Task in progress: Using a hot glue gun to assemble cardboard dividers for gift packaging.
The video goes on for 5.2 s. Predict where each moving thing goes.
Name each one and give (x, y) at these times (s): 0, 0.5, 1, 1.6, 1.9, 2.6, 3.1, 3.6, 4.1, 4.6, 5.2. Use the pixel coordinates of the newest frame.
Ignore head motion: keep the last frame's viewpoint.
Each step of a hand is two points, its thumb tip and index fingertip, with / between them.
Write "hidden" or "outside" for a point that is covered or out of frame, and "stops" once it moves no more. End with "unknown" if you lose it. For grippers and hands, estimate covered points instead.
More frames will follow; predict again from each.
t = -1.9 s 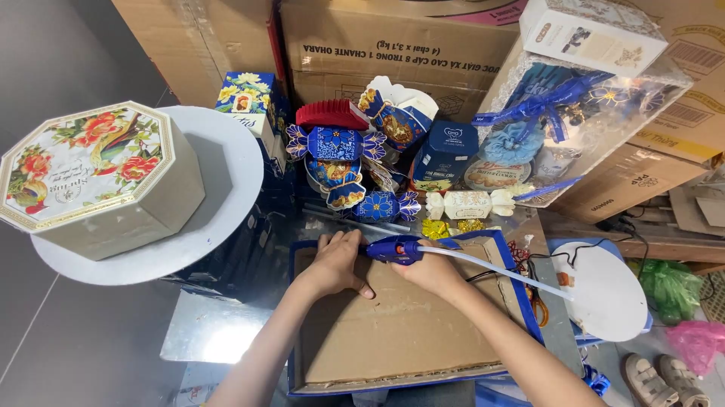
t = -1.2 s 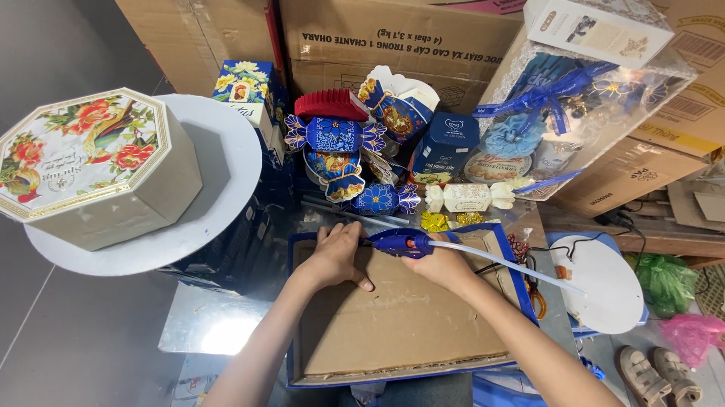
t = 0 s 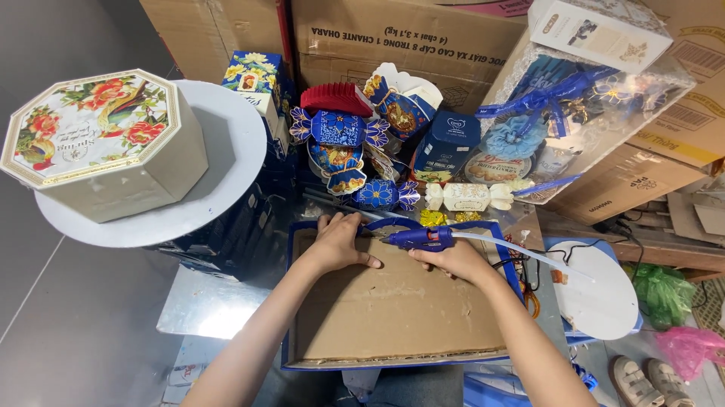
blue hot glue gun: (421, 237) (418, 239) (407, 238) (407, 240) (417, 241) (395, 241) (398, 243) (415, 243) (400, 235) (404, 236) (417, 239)
right hand: (411, 257)/(423, 262) (408, 255)/(418, 260) (400, 252)/(411, 254) (402, 249)/(412, 255) (413, 250)/(420, 256) (393, 247)/(396, 253) (396, 250)/(401, 256) (413, 251)/(419, 257) (394, 252)/(406, 251) (398, 250)/(411, 251) (411, 250)/(421, 253)

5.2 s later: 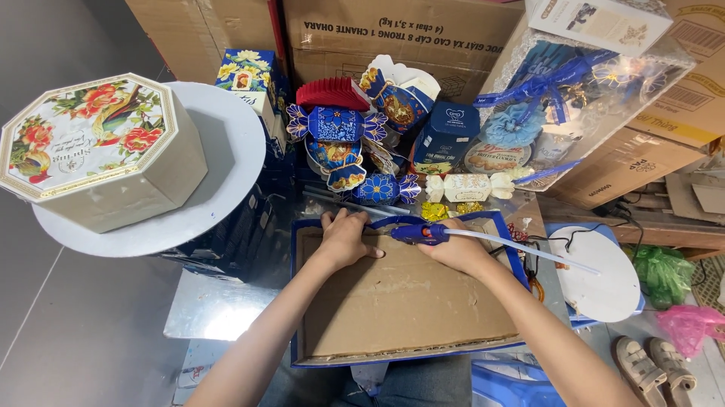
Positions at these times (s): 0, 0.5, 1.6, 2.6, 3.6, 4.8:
blue hot glue gun: (420, 233) (420, 231) (445, 231) (435, 233) (440, 241) (436, 234)
left hand: (378, 256)/(368, 226) (378, 256)/(368, 226) (408, 254)/(403, 219) (400, 248)/(397, 217) stops
right hand: (414, 244)/(425, 246) (416, 244)/(426, 247) (433, 250)/(447, 257) (423, 248)/(437, 247) (441, 255)/(447, 255) (437, 247)/(447, 251)

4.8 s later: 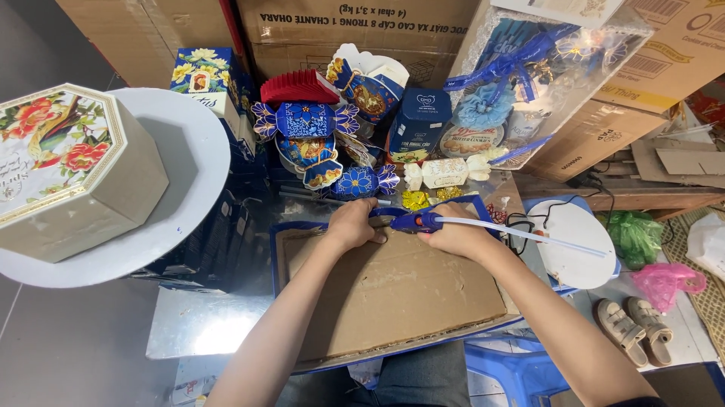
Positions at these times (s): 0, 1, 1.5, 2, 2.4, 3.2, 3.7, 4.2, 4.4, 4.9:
blue hot glue gun: (417, 223) (415, 222) (419, 225) (430, 220) (414, 223) (408, 223) (439, 219) (462, 222) (466, 224) (465, 201)
right hand: (419, 236)/(430, 239) (406, 236)/(422, 230) (415, 237)/(426, 238) (425, 237)/(438, 232) (404, 240)/(426, 229) (403, 239)/(420, 230) (441, 234)/(450, 238) (461, 235)/(472, 243) (453, 233)/(461, 244) (462, 207)/(466, 199)

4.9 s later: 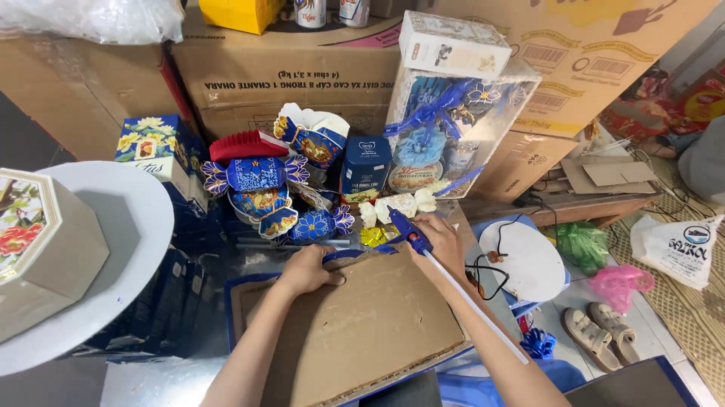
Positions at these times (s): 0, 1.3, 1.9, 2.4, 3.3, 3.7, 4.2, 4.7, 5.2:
blue hot glue gun: (411, 234) (412, 229) (413, 231) (426, 235) (395, 256) (395, 256) (405, 255) (396, 254) (392, 257)
left hand: (342, 280)/(334, 252) (356, 258)/(360, 246) (384, 299)/(369, 250) (373, 281)/(366, 247) (366, 278)/(358, 252) stops
right hand: (409, 240)/(411, 232) (409, 241)/(412, 235) (411, 240)/(414, 235) (409, 246)/(415, 247) (374, 272)/(397, 257) (388, 271)/(398, 265) (398, 271)/(411, 265) (394, 271)/(403, 263) (383, 274)/(395, 255)

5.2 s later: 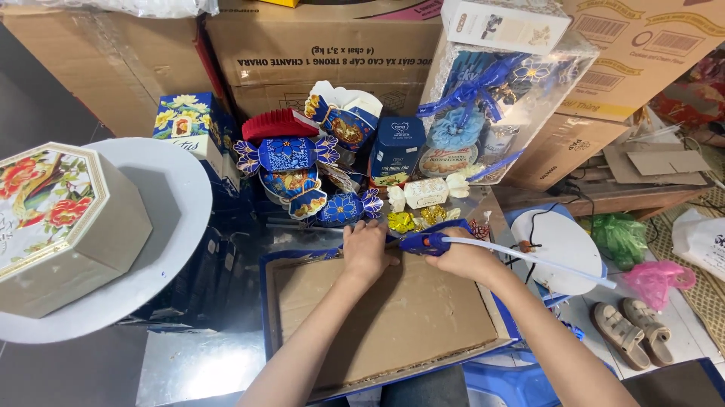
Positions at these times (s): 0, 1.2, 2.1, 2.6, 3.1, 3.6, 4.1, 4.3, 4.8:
blue hot glue gun: (425, 243) (427, 241) (414, 244) (438, 237) (463, 233) (448, 235) (465, 233) (470, 233) (447, 233)
right hand: (415, 260)/(427, 242) (422, 259)/(431, 249) (414, 262)/(423, 257) (442, 252)/(452, 247) (471, 248)/(479, 243) (444, 254)/(461, 238) (465, 249)/(478, 239) (468, 249)/(485, 235) (448, 252)/(469, 238)

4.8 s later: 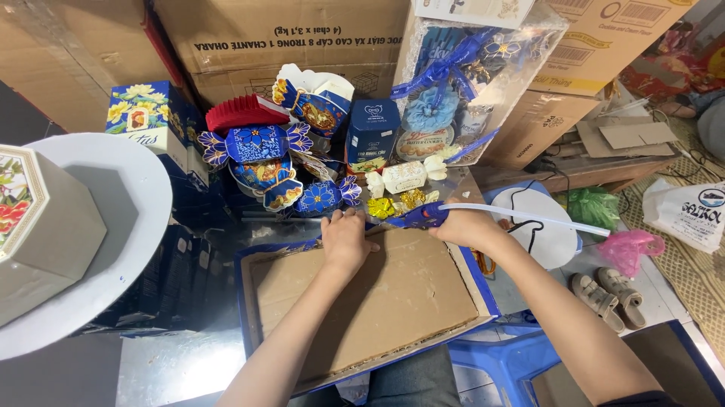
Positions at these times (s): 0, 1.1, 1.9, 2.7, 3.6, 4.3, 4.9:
blue hot glue gun: (425, 216) (441, 222) (413, 238) (429, 236) (427, 216) (424, 213) (413, 221)
left hand: (375, 250)/(364, 225) (377, 248)/(387, 220) (377, 250)/(388, 220) (378, 251)/(388, 224) (378, 249)/(379, 222) (387, 257)/(377, 225) (389, 258)/(376, 225)
right hand: (426, 235)/(446, 220) (433, 233)/(443, 231) (419, 258)/(422, 247) (429, 253)/(429, 253) (430, 233)/(441, 239) (422, 232)/(436, 244) (408, 245)/(427, 224)

